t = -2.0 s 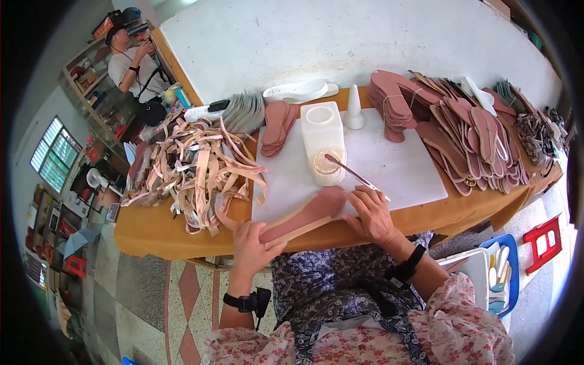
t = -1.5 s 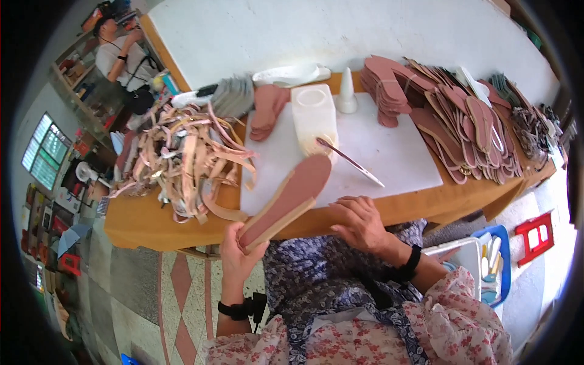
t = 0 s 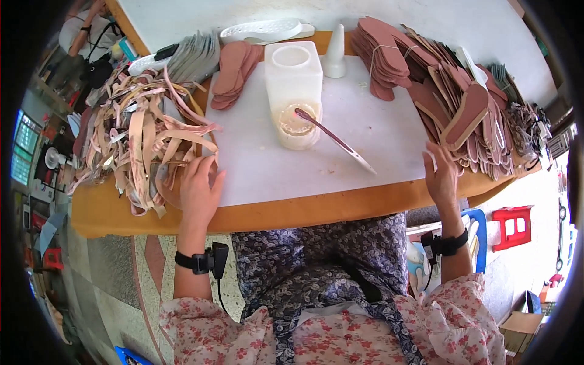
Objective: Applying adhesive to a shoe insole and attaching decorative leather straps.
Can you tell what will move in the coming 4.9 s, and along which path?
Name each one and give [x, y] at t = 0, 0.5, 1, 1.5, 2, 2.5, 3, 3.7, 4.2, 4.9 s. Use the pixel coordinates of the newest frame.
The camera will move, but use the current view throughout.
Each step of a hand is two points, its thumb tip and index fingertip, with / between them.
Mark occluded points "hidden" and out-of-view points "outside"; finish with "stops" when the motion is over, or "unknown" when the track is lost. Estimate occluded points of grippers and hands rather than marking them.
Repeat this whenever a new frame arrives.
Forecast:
bunch of tan and pink leather straps: [141, 141] [138, 136] [134, 135] [128, 134] stops
left hand: [220, 174]/[211, 157] [203, 159]/[199, 137] [188, 161]/[179, 140] [173, 162]/[167, 143] [206, 182]/[193, 165] [204, 169]/[192, 162] [194, 173]/[184, 163] [185, 101]/[194, 85] [173, 99]/[194, 85] [196, 116]/[199, 111]
right hand: [430, 153]/[433, 141] [423, 156]/[426, 144] [422, 159]/[427, 147] [415, 158]/[424, 144] stops

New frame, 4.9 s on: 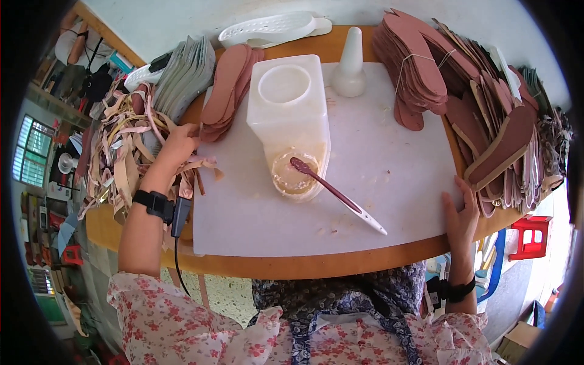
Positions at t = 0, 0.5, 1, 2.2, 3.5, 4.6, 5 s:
bunch of tan and pink leather straps: [123, 151] [126, 154] [131, 146] [174, 156] stops
left hand: [198, 139]/[202, 130] [197, 145]/[198, 146] [185, 148]/[186, 151] [192, 221]/[189, 212] [185, 237]/[183, 226] [244, 213]/[242, 200] [259, 199]/[257, 185]
right hand: [448, 196]/[458, 180] [447, 196]/[455, 179] [437, 196]/[447, 180] [446, 188]/[458, 173] [442, 203]/[454, 187] [459, 184]/[471, 171] [431, 188]/[446, 169]

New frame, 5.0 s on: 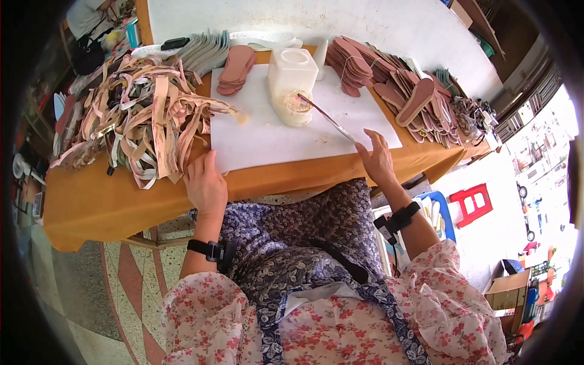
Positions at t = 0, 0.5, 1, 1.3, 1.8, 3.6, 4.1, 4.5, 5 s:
left hand: [212, 165]/[212, 150] [222, 173]/[221, 158] [218, 178]/[218, 162] [217, 180]/[218, 165] [217, 191]/[209, 172] [169, 161]/[166, 146] [211, 153]/[205, 134] [212, 157]/[210, 139] [187, 175]/[185, 155]
right hand: [358, 145]/[368, 130] [347, 144]/[357, 127] [353, 143]/[360, 131] [353, 145]/[358, 134] [365, 163]/[369, 146] [332, 327]/[338, 326] [334, 325]/[341, 325] [329, 321]/[338, 318] [346, 315]/[347, 301]

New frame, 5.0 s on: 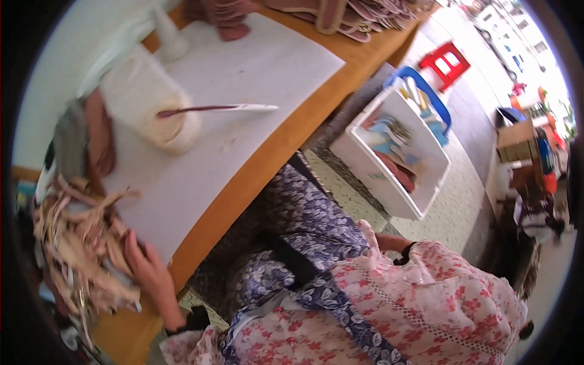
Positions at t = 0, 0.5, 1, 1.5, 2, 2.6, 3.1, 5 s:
bunch of tan and pink leather straps: [82, 251] [82, 251] [82, 251] [82, 251] [75, 260] [72, 258] [81, 270] [81, 270]
left hand: [143, 248]/[130, 233] [149, 236]/[134, 226] [155, 243]/[137, 231] [151, 249]/[134, 237] [123, 237]/[111, 218] [119, 236]/[111, 215] [99, 160]/[93, 164] unknown
right hand: [364, 247]/[360, 230] [354, 137]/[348, 118] [282, 102]/[274, 84] [263, 113]/[253, 100] [263, 111]/[255, 100] [260, 111]/[252, 100] [257, 113]/[250, 103] [262, 85]/[257, 82]

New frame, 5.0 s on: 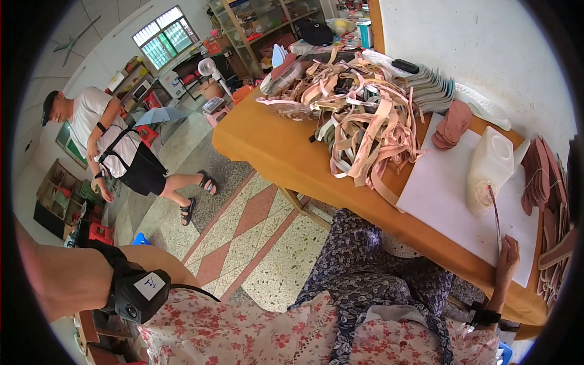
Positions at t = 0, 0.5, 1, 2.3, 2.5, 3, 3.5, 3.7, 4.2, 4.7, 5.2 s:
plain pink insole: [454, 121] [454, 121] [454, 121] [401, 192] [406, 194] [408, 198] [406, 200] [411, 200] stops
maroon and white toothbrush: [497, 219] [497, 219] [497, 219] [489, 210] [494, 211] [496, 204] [496, 206] [496, 214] [454, 216] [443, 210] [456, 191]
right hand: [506, 243]/[506, 238] [503, 240]/[504, 236] [490, 239]/[498, 232] [490, 244]/[493, 229] [498, 247]/[500, 226] [500, 232]/[499, 213] [503, 232]/[503, 219] [501, 238]/[502, 226] [461, 240]/[463, 225] [446, 231]/[448, 217] [458, 209]/[460, 200]

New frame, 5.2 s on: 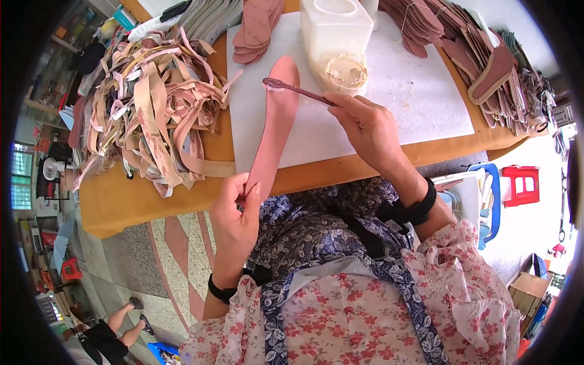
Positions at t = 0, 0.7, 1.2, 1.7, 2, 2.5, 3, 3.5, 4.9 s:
maroon and white toothbrush: [314, 96] [386, 84] [374, 81] [388, 79] [385, 88] [322, 146] [316, 131] [323, 87] [308, 104]
left hand: [257, 186]/[252, 178] [253, 186]/[247, 179] [251, 189]/[246, 182] [252, 188]/[246, 179] [254, 186]/[248, 177] [257, 183]/[252, 175] [258, 185]/[253, 179] [260, 190]/[254, 184] [258, 200]/[251, 199]
right hand: [334, 111]/[329, 98] [413, 107]/[403, 91] [394, 99]/[388, 90] [415, 106]/[404, 90] [408, 108]/[401, 94] [355, 161]/[345, 144] [343, 145]/[331, 131] [345, 105]/[338, 90] [332, 121]/[323, 105]

